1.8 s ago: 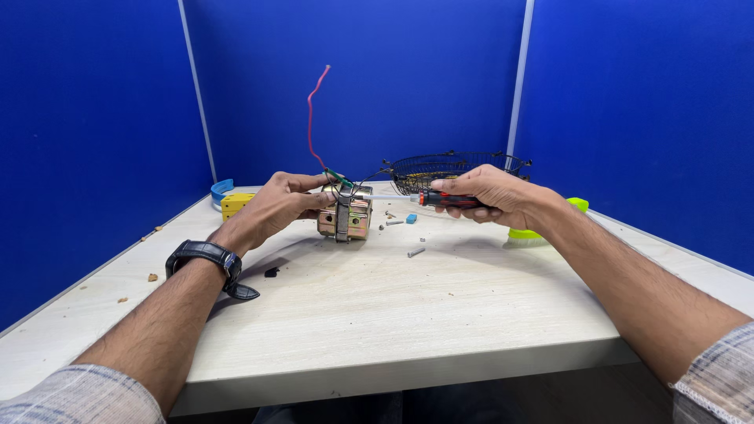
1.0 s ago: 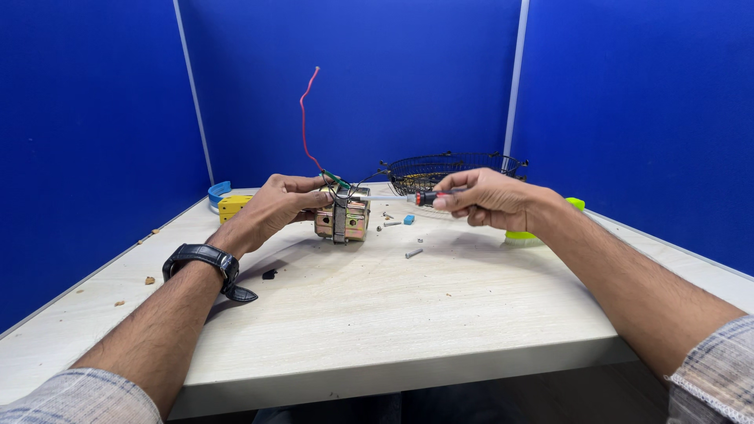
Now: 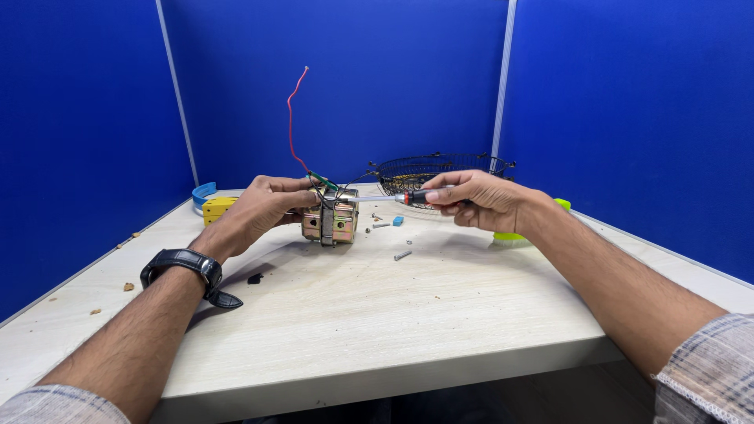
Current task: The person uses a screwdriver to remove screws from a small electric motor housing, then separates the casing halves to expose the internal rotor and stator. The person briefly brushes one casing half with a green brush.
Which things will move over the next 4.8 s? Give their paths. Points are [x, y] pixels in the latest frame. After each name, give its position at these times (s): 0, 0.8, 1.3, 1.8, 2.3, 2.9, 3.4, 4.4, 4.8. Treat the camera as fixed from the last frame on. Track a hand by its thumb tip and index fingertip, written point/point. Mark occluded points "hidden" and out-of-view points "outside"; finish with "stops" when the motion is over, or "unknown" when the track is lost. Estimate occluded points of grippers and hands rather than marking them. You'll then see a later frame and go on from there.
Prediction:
right hand: [429, 190]/[425, 198] [430, 187]/[430, 211] [431, 185]/[434, 215] [432, 184]/[437, 207] [427, 189]/[429, 215] [427, 193]/[434, 209] [427, 190]/[431, 215] [429, 195]/[432, 223] [436, 185]/[432, 211]

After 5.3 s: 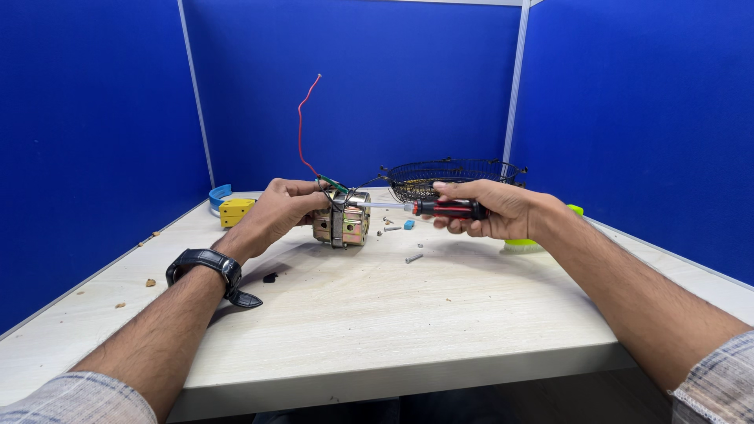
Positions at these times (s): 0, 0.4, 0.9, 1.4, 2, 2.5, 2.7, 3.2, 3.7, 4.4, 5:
right hand: [444, 185]/[446, 212] [436, 198]/[432, 201] [435, 198]/[431, 202] [435, 200]/[439, 208] [430, 208]/[433, 219] [426, 206]/[436, 215] [432, 198]/[433, 233] [420, 216]/[437, 228] [423, 203]/[432, 215] [423, 202]/[438, 217] [421, 205]/[432, 226]

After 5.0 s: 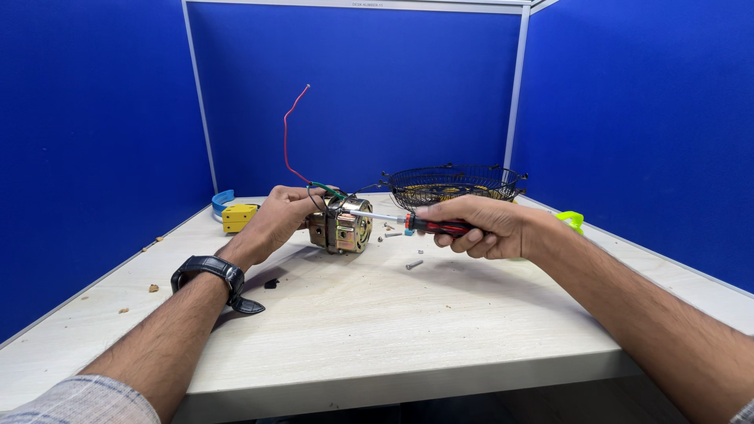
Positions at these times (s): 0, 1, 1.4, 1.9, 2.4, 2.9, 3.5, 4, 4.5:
right hand: [424, 212]/[434, 233] [425, 214]/[428, 225] [426, 209]/[437, 224] [430, 210]/[424, 215] [430, 203]/[433, 219] [434, 205]/[432, 216] [441, 197]/[439, 222] [435, 197]/[441, 218] [434, 198]/[439, 221]

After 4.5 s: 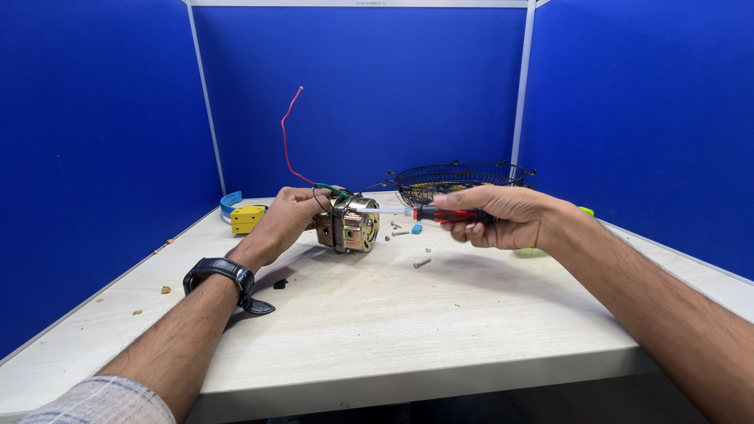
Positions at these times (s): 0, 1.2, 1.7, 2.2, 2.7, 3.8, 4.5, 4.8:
left hand: [328, 202]/[339, 201] [327, 204]/[338, 204] [328, 201]/[337, 211] [326, 203]/[336, 207] [327, 203]/[333, 219] stops
right hand: [440, 196]/[445, 219] [441, 203]/[428, 235] [435, 200]/[426, 232] [437, 204]/[426, 234] [441, 199]/[435, 226] [441, 199]/[434, 224] [432, 205]/[441, 217] [438, 206]/[441, 227]

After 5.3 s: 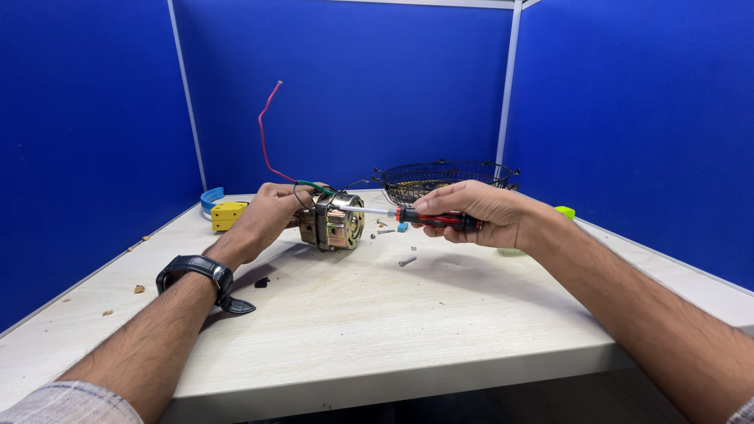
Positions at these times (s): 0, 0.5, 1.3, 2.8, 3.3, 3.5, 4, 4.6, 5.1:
right hand: [418, 206]/[418, 213] [421, 209]/[420, 225] [420, 203]/[430, 213] [423, 203]/[423, 230] [424, 205]/[420, 237] [419, 209]/[422, 218] [418, 206]/[427, 222] [416, 217]/[425, 232] [415, 213]/[419, 236]

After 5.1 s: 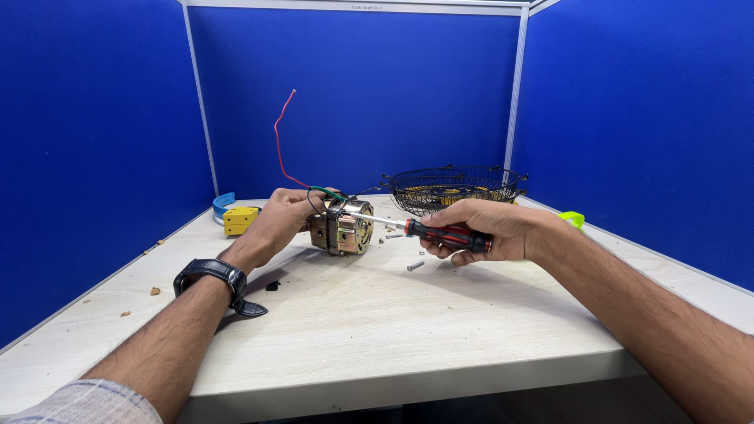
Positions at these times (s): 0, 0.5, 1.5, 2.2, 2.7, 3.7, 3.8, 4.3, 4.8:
red and black screwdriver: [413, 227] [414, 224] [416, 216] [422, 228] [428, 188] [362, 188] [360, 190] [414, 173] [408, 201]
left hand: [321, 204]/[333, 204] [321, 205]/[332, 209] [322, 206]/[334, 201] [322, 206]/[327, 198] [321, 210]/[326, 206] [327, 215]/[327, 209] [327, 213]/[330, 208] [323, 217]/[314, 212] [328, 230]/[320, 227]
right hand: [423, 219]/[427, 241] [426, 209]/[432, 220] [430, 214]/[426, 217] [426, 239]/[431, 243] [423, 201]/[439, 210] [352, 222]/[357, 220] [353, 221]/[359, 217] [396, 193]/[400, 203] [394, 223]/[408, 229]

